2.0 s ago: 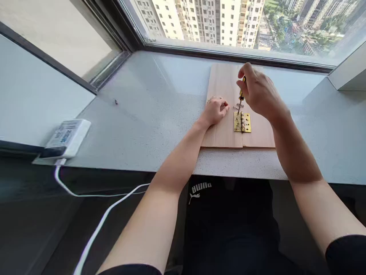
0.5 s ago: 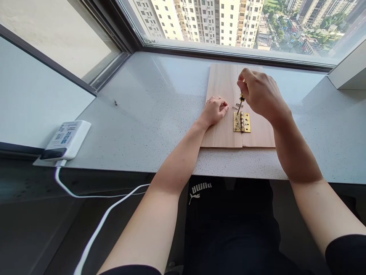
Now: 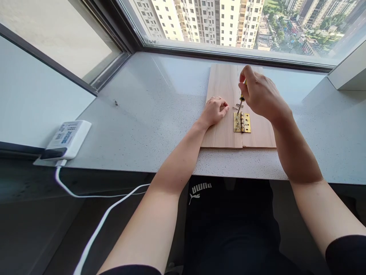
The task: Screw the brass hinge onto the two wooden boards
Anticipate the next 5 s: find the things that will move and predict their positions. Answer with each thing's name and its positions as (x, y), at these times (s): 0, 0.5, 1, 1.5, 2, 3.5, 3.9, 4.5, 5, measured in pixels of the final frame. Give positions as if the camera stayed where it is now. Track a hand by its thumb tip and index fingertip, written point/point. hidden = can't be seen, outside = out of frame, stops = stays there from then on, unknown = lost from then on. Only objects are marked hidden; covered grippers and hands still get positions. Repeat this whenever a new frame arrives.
yellow and black screwdriver: (242, 94) (244, 94) (243, 96) (244, 96) (246, 95) (246, 95) (245, 95) (261, 74) (263, 74)
left hand: (227, 108)/(228, 110) (228, 107)/(228, 110) (228, 108)/(228, 110) (228, 107)/(228, 110) (228, 108)/(228, 110) (236, 115)/(237, 117) stops
right hand: (233, 82)/(236, 84) (236, 80)/(239, 85) (234, 83)/(236, 88) (236, 86)/(236, 86) (236, 88)/(241, 85) (234, 88)/(243, 88) (233, 90)/(239, 88) (261, 58)/(263, 64) (269, 61)/(281, 61)

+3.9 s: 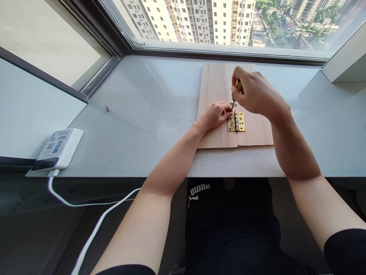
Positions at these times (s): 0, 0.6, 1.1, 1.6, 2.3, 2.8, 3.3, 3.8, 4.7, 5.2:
yellow and black screwdriver: (236, 94) (249, 71) (251, 71) (251, 74) (251, 74) (244, 87) (237, 96) (236, 98) (232, 97) (232, 96)
small metal screw: (232, 113) (232, 113) (232, 113) (233, 112) (229, 104) (224, 100) (224, 103) stops
left hand: (231, 114)/(231, 116) (231, 113)/(231, 114) (230, 113)/(231, 115) (232, 112)/(232, 115) (229, 101)/(224, 112) (223, 101)/(222, 106) (217, 101)/(218, 96) (221, 106)/(222, 106) stops
right hand: (223, 90)/(230, 87) (247, 54)/(250, 60) (256, 57)/(268, 56) (245, 66)/(253, 67) (244, 63)/(249, 64) (237, 77)/(243, 81) (228, 88)/(235, 89) (227, 87)/(233, 89) (219, 82)/(229, 90) (219, 81)/(227, 83)

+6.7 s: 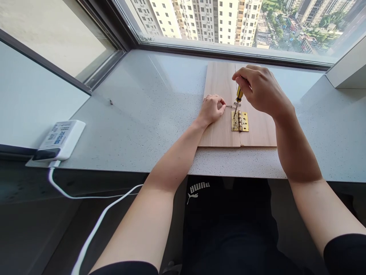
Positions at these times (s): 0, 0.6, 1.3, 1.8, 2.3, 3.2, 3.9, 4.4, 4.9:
right hand: (231, 73)/(232, 87) (225, 80)/(228, 85) (227, 77)/(233, 83) (230, 77)/(237, 82) (227, 81)/(233, 81) (233, 76)/(233, 83) (230, 82)/(234, 83) (230, 81)/(233, 85) (233, 79)/(232, 80)

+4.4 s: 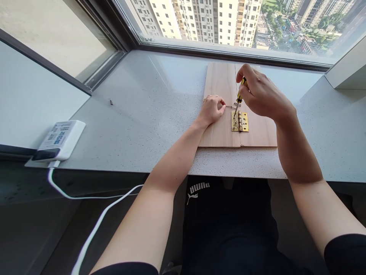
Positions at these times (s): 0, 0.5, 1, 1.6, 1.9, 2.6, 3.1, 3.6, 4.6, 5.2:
yellow and black screwdriver: (240, 96) (242, 95) (243, 96) (243, 94) (243, 95) (254, 80) (252, 93) (245, 102) (235, 104) (241, 103)
small metal screw: (234, 117) (234, 117) (234, 117) (235, 116) (235, 116) (232, 105) (226, 106) stops
left hand: (224, 106)/(225, 107) (224, 106)/(225, 107) (225, 106)/(227, 105) (230, 118)/(236, 117) (233, 118)/(233, 120) (232, 106)/(231, 107) (224, 105)/(225, 103) (223, 104)/(225, 103) unknown
right hand: (230, 82)/(233, 85) (234, 79)/(232, 80) (233, 79)/(235, 84) (231, 87)/(236, 83) (233, 91)/(237, 85) (250, 71)/(257, 75) (239, 86)/(248, 87) (238, 98)/(242, 98) (227, 100)/(229, 99) (232, 97)/(235, 97)

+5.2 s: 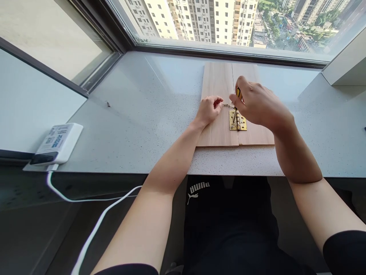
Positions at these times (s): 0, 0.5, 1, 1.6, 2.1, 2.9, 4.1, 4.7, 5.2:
left hand: (222, 104)/(224, 104) (222, 104)/(223, 105) (223, 104)/(223, 105) (222, 104)/(223, 105) (223, 104)/(223, 104) (222, 104)/(224, 104) (223, 104)/(223, 105) (223, 105)/(224, 105) (231, 123)/(233, 121)

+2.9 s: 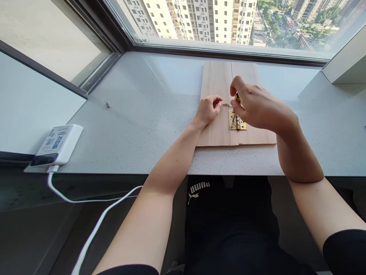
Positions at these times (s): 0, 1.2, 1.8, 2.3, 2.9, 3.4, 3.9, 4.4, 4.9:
yellow and black screwdriver: (236, 105) (236, 104) (238, 104) (239, 101) (240, 102) (240, 98) (249, 91) (252, 89) (253, 87)
left hand: (221, 103)/(223, 104) (222, 104)/(222, 104) (223, 104)/(224, 104) (230, 122)/(233, 120) (236, 123)/(231, 124) (236, 121)/(228, 122) (239, 119)/(230, 124) (237, 117)/(229, 125) (237, 116)/(227, 124)
right hand: (228, 101)/(228, 98) (225, 99)/(227, 94) (223, 98)/(230, 96) (226, 96)/(231, 93) (230, 100)/(232, 97) (231, 99)/(235, 94) (238, 91)/(246, 86) (244, 89)/(258, 82) (248, 85)/(255, 81)

